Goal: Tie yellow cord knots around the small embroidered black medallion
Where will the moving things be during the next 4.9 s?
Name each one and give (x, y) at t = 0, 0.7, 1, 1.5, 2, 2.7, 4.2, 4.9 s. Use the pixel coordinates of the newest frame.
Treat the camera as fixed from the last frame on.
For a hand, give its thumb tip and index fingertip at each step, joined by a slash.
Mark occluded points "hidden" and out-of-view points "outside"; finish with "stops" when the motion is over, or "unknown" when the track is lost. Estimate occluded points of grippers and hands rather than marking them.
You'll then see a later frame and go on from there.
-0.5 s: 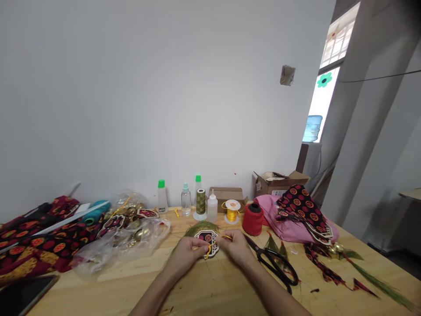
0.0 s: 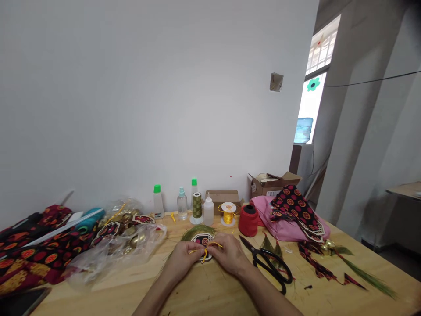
right hand: (211, 248)/(206, 248) (210, 250)/(204, 251) (209, 247)/(207, 247) (212, 246)/(210, 247) (207, 247)/(204, 251) (211, 244)/(211, 249) (212, 248)/(200, 240) (208, 250)/(204, 250)

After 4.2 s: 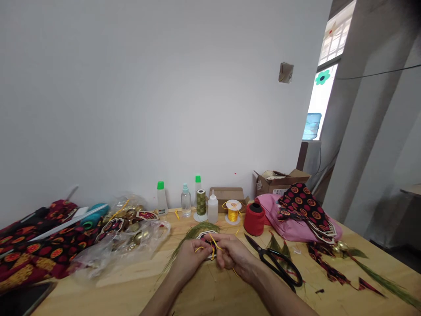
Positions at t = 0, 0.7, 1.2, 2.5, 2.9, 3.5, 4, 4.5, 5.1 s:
left hand: (212, 246)/(213, 253) (214, 245)/(212, 252) (211, 242)/(210, 247) (210, 243)/(209, 242) (209, 242)/(207, 236) (208, 240)/(206, 233) (213, 245)/(212, 240) (213, 243)/(216, 245) (214, 246)/(218, 244)
right hand: (217, 247)/(204, 239) (213, 249)/(208, 248) (213, 248)/(211, 248) (214, 245)/(212, 252) (213, 243)/(212, 253) (213, 242)/(211, 251) (214, 242)/(210, 246) (227, 228)/(225, 230) (233, 221)/(228, 212)

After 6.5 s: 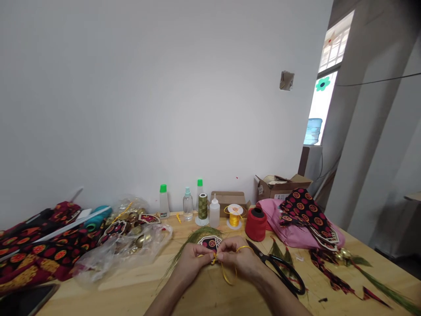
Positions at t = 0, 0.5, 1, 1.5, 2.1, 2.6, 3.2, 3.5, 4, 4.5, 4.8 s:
yellow cord: (215, 258) (217, 251) (215, 250) (214, 251) (216, 253) (217, 252) (216, 251) (216, 252) (217, 248) (215, 254) (213, 254)
left hand: (216, 254)/(217, 259) (216, 251)/(221, 250) (215, 249)/(220, 247) (214, 249)/(218, 248) (217, 253)/(219, 251) (216, 251)/(218, 249) (216, 253)/(218, 251) (216, 253)/(219, 254) (216, 248)/(220, 248) (216, 252)/(216, 256) (215, 251)/(216, 256)
right hand: (217, 256)/(218, 257) (220, 242)/(222, 248) (223, 240)/(225, 245) (222, 248)/(223, 251) (223, 244)/(224, 247) (222, 245)/(224, 247) (223, 242)/(226, 245) (223, 243)/(228, 246) (225, 239)/(226, 242) (243, 221)/(249, 210) (216, 251)/(213, 249)

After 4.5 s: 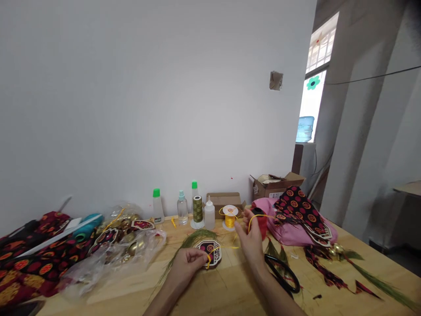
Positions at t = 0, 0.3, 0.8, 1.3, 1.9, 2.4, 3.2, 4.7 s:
left hand: (211, 256)/(211, 260) (210, 255)/(211, 260) (211, 256)/(215, 259) (208, 255)/(210, 260) (209, 252)/(208, 266) (207, 250)/(209, 253) (209, 254)/(207, 236) (213, 259)/(215, 259)
right hand: (238, 222)/(243, 211) (210, 254)/(208, 253) (214, 248)/(212, 252) (220, 241)/(220, 250) (207, 268)/(200, 252) (211, 256)/(207, 257) (214, 255)/(208, 256) (219, 245)/(215, 242)

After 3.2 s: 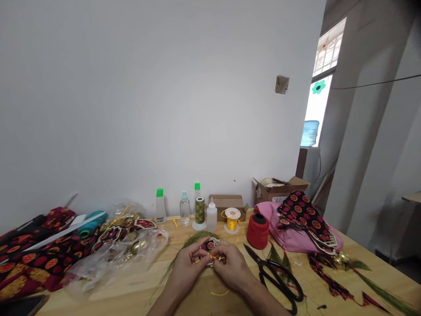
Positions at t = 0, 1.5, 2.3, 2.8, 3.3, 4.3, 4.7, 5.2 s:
embroidered black medallion: (210, 248) (210, 251) (210, 254) stops
left hand: (211, 256)/(209, 238) (215, 261)/(216, 262) (213, 261)/(216, 268) (212, 263)/(214, 269) (213, 264)/(212, 274) (212, 259)/(214, 263) (213, 260)/(216, 261) (214, 260)/(213, 267)
right hand: (215, 258)/(209, 258) (221, 247)/(217, 245) (227, 236)/(228, 231) (230, 234)/(233, 233) (218, 263)/(209, 255) (220, 256)/(217, 262) (220, 256)/(217, 262) (218, 254)/(214, 262)

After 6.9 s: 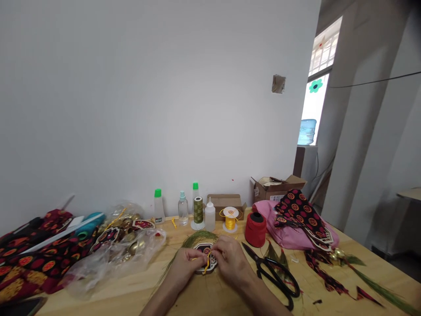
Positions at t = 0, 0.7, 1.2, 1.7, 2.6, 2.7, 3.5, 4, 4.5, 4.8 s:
yellow cord: (208, 260) (209, 260) (208, 259) (208, 260) (209, 261) (209, 262) (209, 259) (210, 258) (216, 267) (219, 258)
right hand: (215, 250)/(212, 257) (217, 251)/(213, 255) (209, 258)/(209, 264) (206, 258)/(208, 267) (212, 256)/(209, 261) (213, 255)/(211, 260) (215, 251)/(215, 255) (215, 255)/(207, 253) (218, 247)/(213, 252) (220, 244)/(213, 245)

